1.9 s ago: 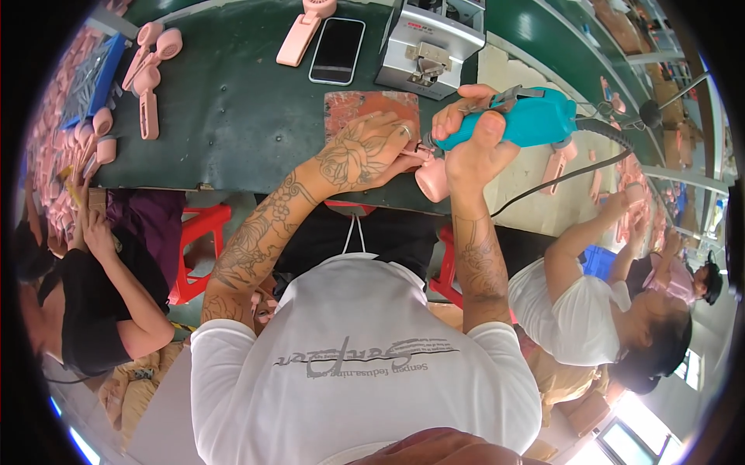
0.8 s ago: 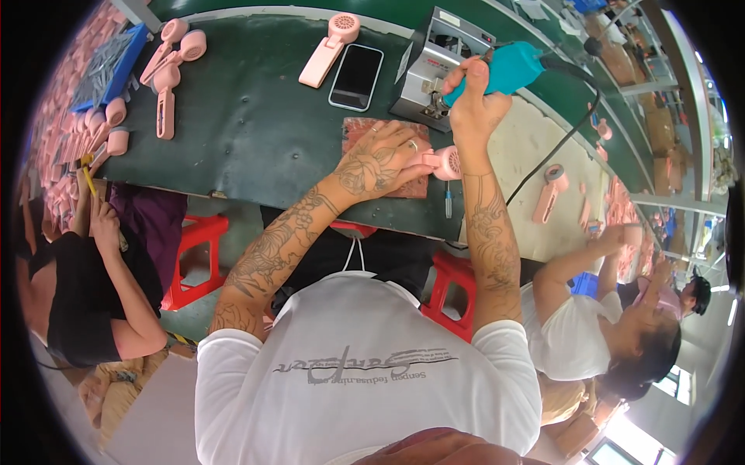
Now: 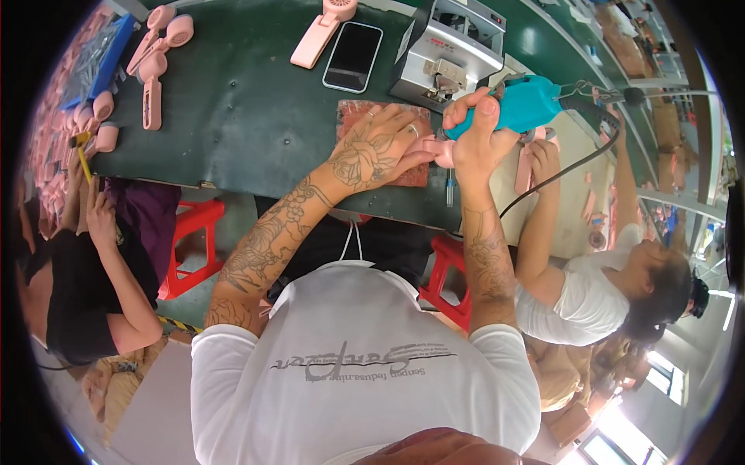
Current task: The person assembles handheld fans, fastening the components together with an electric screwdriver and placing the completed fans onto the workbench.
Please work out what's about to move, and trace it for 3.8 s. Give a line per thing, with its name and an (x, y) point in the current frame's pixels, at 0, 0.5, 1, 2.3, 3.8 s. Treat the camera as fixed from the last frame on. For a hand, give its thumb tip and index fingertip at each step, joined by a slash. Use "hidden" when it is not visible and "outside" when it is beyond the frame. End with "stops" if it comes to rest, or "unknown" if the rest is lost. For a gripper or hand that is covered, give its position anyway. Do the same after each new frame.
teal electric screwdriver: (508, 109) (519, 91) (507, 66) (504, 140) (523, 249)
pink handheld fan: (427, 149) (430, 148) (425, 145) (427, 149) (166, 80)
pink handheld fan: (526, 160) (526, 160) (526, 160) (526, 160) (528, 138)
left hand: (429, 160)/(417, 130) (423, 154)/(419, 134) (417, 152)/(421, 134) (423, 148)/(424, 137) (524, 155)/(509, 137)
right hand: (487, 94)/(467, 99) (503, 72)/(479, 70) (484, 49)/(466, 53) (448, 135)/(458, 125) (503, 256)/(492, 223)

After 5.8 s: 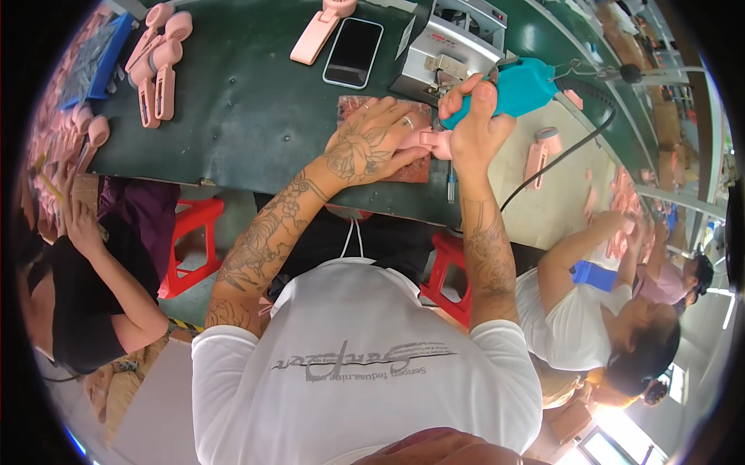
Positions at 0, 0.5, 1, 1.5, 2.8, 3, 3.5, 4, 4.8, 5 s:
teal electric screwdriver: (505, 93) (523, 81) (513, 78) (507, 121) (517, 228) (517, 230) (523, 246) (556, 159) (515, 96) (512, 94)
pink handheld fan: (421, 141) (427, 139) (422, 139) (421, 140) (184, 67) (184, 67) (184, 67) (184, 67) hidden hidden
pink handheld fan: (539, 157) (539, 157) (539, 157) (539, 157) (539, 157) (539, 157) (534, 145) (431, 137) (426, 134) (424, 135)
left hand: (420, 154)/(417, 119) (421, 149)/(420, 121) (415, 144)/(420, 124) (414, 144)/(418, 121) (254, 68)/(243, 43) (494, 150)/(487, 119) (534, 153)/(522, 134) (420, 138)/(424, 124) (425, 147)/(418, 118) (424, 148)/(416, 120)
right hand: (480, 80)/(462, 87) (502, 59)/(480, 59) (497, 60)/(474, 62) (487, 108)/(467, 100) (510, 246)/(476, 201) (505, 247)/(474, 201) (510, 258)/(488, 217) (548, 160)/(511, 113) (497, 78)/(476, 72) (489, 80)/(471, 74)

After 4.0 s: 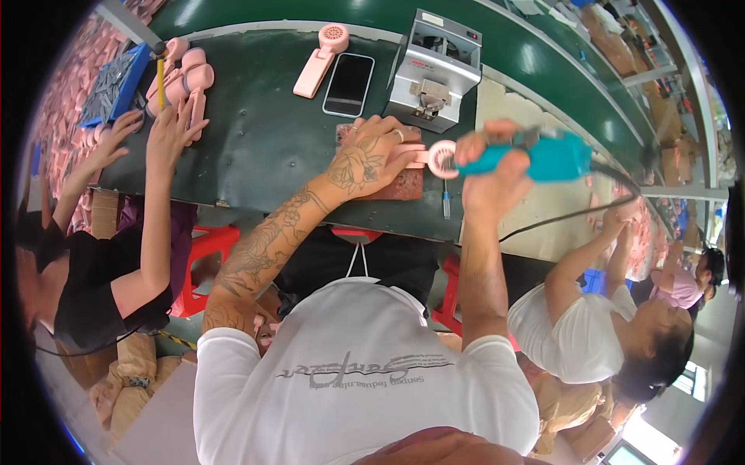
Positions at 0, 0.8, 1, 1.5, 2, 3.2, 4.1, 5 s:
teal electric screwdriver: (530, 158) (488, 107) (484, 106) (474, 102) (487, 71) (481, 131) (499, 205) (511, 236)
pink handheld fan: (421, 157) (416, 154) (414, 155) (412, 155) (418, 155) (410, 154) (194, 110) (194, 110)
pink handheld fan: (320, 59) (320, 59) (320, 59) (320, 59) (320, 59) (320, 59) (320, 59) (379, 176)
left hand: (411, 158)/(415, 146) (416, 167)/(409, 141) (416, 168)/(408, 143) (416, 167)/(404, 140) (412, 162)/(413, 145) (409, 161)/(411, 142) (246, 89)/(233, 78) (372, 182)/(377, 173)
right hand: (519, 159)/(486, 123) (467, 93)/(453, 91) (460, 96)/(448, 93) (450, 94)/(440, 103) (467, 58)/(455, 62) (460, 123)/(446, 127) (530, 230)/(484, 174) (527, 269)/(489, 189)

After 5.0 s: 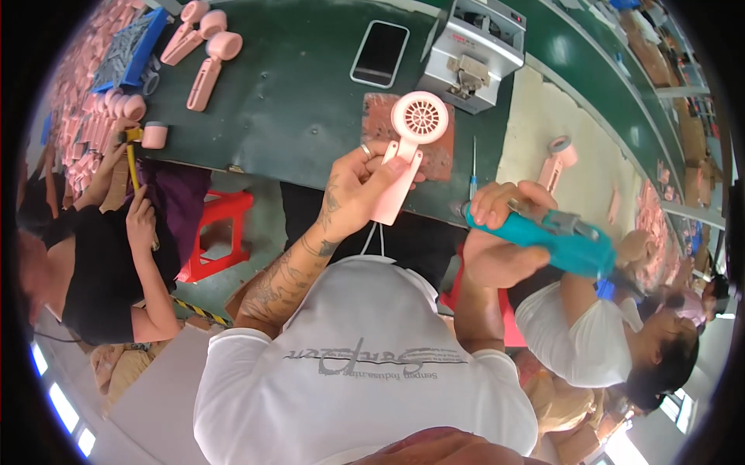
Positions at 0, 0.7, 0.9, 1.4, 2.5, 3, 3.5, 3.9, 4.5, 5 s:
teal electric screwdriver: (545, 237) (525, 260) (524, 263) (538, 261) (554, 229) (542, 220) (540, 249) (540, 252) (569, 151) (531, 58)
pink handheld fan: (407, 153) (440, 185) (439, 187) (430, 175) (343, 29) stops
pink handheld fan: (555, 164) (555, 164) (555, 164) (555, 164) (555, 164) (555, 164) (555, 164) (549, 156) (453, 141) (450, 138)
left hand: (399, 159)/(405, 149) (438, 198)/(435, 193) (438, 200)/(432, 193) (427, 185)/(425, 176) (427, 180)/(436, 155) (476, 66)/(463, 60) (560, 178)/(552, 155) (546, 166)/(542, 144) (443, 140)/(444, 127) (448, 150)/(443, 125)
right hand: (557, 274)/(527, 183) (517, 297)/(501, 211) (514, 293)/(494, 218) (541, 311)/(530, 213) (576, 250)/(547, 185) (537, 222)/(513, 177) (576, 272)/(531, 223) (551, 273)/(517, 220) (575, 149)/(528, 109) (515, 42)/(495, 46)

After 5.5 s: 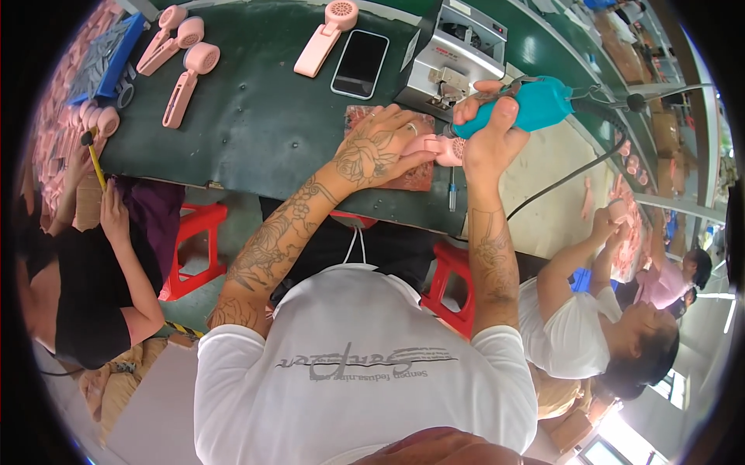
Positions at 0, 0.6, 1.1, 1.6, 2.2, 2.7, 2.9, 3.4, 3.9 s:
teal electric screwdriver: (518, 108) (505, 108) (520, 73) (525, 124) (506, 134) (520, 162) (541, 231) (525, 228) (526, 246)
pink handheld fan: (430, 146) (427, 147) (429, 147) (432, 147) (427, 147) (432, 164) (341, 109) (189, 86) (189, 86)
left hand: (430, 158)/(422, 130) (430, 156)/(418, 127) (424, 152)/(427, 134) (423, 151)/(426, 134) (421, 149)/(424, 135) (418, 173)/(424, 158) (339, 128)/(342, 116) (434, 113)/(420, 88) (529, 153)/(517, 135)
right hand: (502, 92)/(479, 89) (487, 97)/(466, 101) (504, 59)/(482, 58) (518, 108)/(483, 99) (489, 129)/(466, 124) (532, 163)/(491, 137) (564, 253)/(519, 200) (512, 238)/(488, 200) (511, 252)/(497, 218)

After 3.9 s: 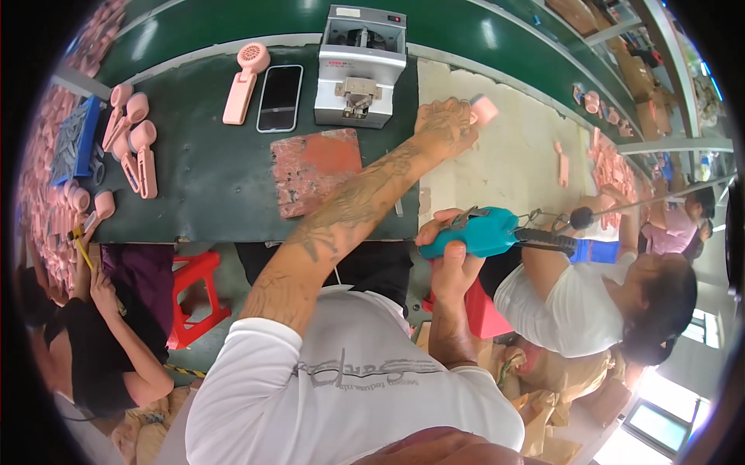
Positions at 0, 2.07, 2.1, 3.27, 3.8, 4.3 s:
teal electric screwdriver: (474, 235) (405, 92) (405, 92) (417, 113) (412, 118) (464, 211)
pink handheld fan: (469, 119) (348, 160) (348, 160) (347, 160) (342, 158) (260, 170)
left hand: (476, 133)/(460, 118) (356, 171)/(346, 145) (357, 170)/(346, 144) (350, 167)/(350, 145) (350, 166)/(350, 144) (275, 179)/(280, 167)
right hand: (452, 246)/(439, 212) (375, 88)/(369, 102) (374, 88)/(368, 101) (390, 107)/(377, 106) (383, 120)/(376, 125) (491, 226)/(434, 187)

